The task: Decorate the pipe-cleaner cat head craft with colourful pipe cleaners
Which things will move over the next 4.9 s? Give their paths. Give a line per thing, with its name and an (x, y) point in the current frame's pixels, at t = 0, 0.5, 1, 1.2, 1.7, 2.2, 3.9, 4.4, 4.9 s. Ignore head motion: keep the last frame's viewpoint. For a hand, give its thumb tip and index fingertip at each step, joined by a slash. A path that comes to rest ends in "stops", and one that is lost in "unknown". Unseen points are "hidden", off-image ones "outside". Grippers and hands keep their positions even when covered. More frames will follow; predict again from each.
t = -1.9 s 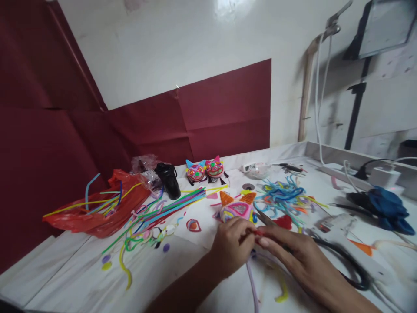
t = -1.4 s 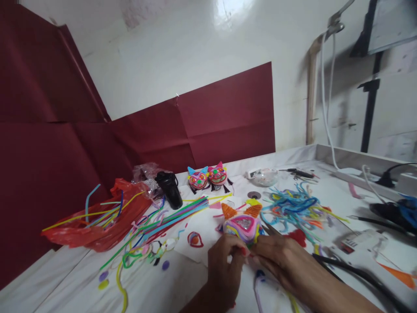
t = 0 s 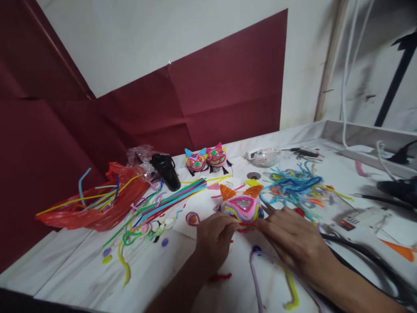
short red pipe cleaner: (246, 226) (248, 223) (251, 221) (249, 222) (251, 220) (251, 224) (248, 232) (247, 233) (250, 247)
left hand: (237, 222)/(242, 228) (235, 222)/(240, 222) (235, 224)/(242, 214) (236, 223)/(238, 214) (235, 223)/(239, 214) (232, 227)/(236, 216) unknown
right hand: (266, 228)/(254, 228) (267, 225)/(256, 226) (265, 222)/(258, 225) (262, 225)/(256, 227) (265, 221)/(257, 222) (273, 226)/(261, 228) (275, 236)/(248, 232) (277, 232)/(251, 227) (275, 254)/(259, 266)

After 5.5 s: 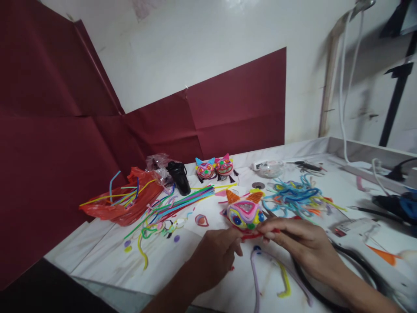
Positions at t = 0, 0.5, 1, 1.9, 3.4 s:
short red pipe cleaner: (254, 235) (253, 232) (255, 227) (243, 193) (246, 201)
left hand: (236, 238)/(245, 258) (236, 239)/(245, 254) (243, 238)/(250, 251) (235, 197)/(240, 197) (237, 202)/(240, 204)
right hand: (266, 230)/(258, 234) (262, 227)/(259, 226) (256, 224)/(255, 222) (256, 200)/(248, 201) (255, 204)/(247, 205)

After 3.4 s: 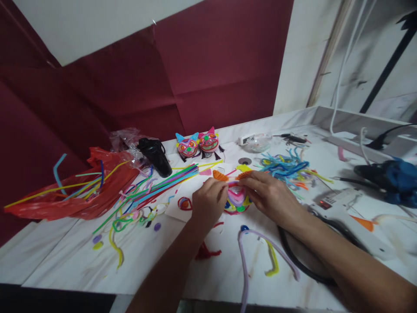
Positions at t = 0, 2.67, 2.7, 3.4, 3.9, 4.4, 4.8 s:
short red pipe cleaner: (233, 183) (256, 212) stops
white hot glue gun: (345, 211) outside outside (347, 215) (280, 226) (278, 225) (276, 225)
left hand: (224, 186)/(227, 188) (240, 208)/(215, 169) (241, 209)/(215, 169) (244, 215)/(215, 171) (248, 216)/(218, 171) stops
right hand: (245, 187)/(236, 188) outside outside unknown

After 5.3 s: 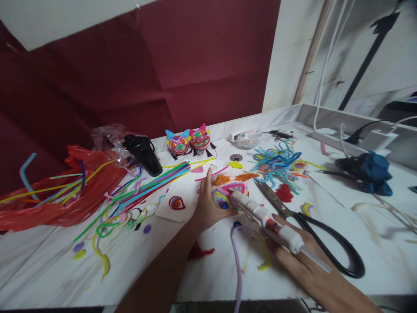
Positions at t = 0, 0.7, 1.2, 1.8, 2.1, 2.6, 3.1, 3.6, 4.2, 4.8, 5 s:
white hot glue gun: (267, 220) (273, 218) (278, 218) (282, 216) (283, 216) (283, 220) (283, 224) (284, 225) (283, 228) (280, 231) (277, 229)
right hand: (274, 240)/(273, 248) (280, 241)/(282, 250) (283, 239)/(282, 246) (285, 236)/(286, 247) (283, 234)/(286, 245) (288, 240)/(289, 251) (288, 244)/(292, 256) (290, 246)/(296, 259) (290, 249)/(294, 261) (287, 250)/(282, 258) unknown

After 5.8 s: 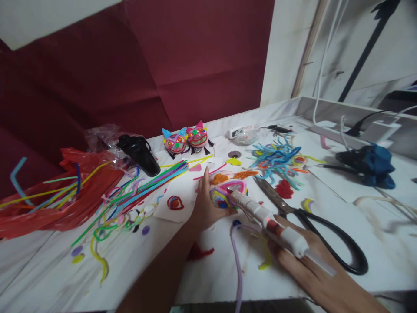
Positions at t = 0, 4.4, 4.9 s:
pipe-cleaner cat head with orange ears: (228, 192) hidden (225, 182)
white hot glue gun: (268, 222) (334, 195) (327, 196)
right hand: (277, 242)/(275, 253) (331, 217)/(319, 203) unknown

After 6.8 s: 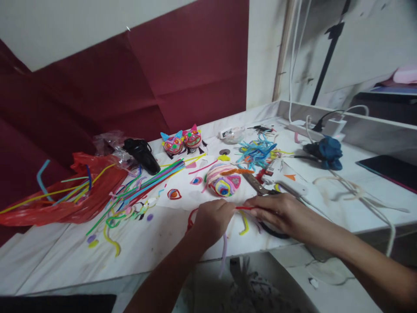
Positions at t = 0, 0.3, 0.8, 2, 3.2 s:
short red pipe cleaner: (243, 208) (246, 192) (242, 179) (221, 175) (219, 178)
left hand: (234, 209)/(232, 215) (231, 192)/(224, 175) (224, 183)/(222, 160) (215, 185)/(214, 169) (214, 182)/(212, 172)
right hand: (253, 210)/(245, 214) (255, 194)/(254, 201) (249, 181)/(248, 187) (227, 178)/(228, 182) (227, 181)/(225, 184)

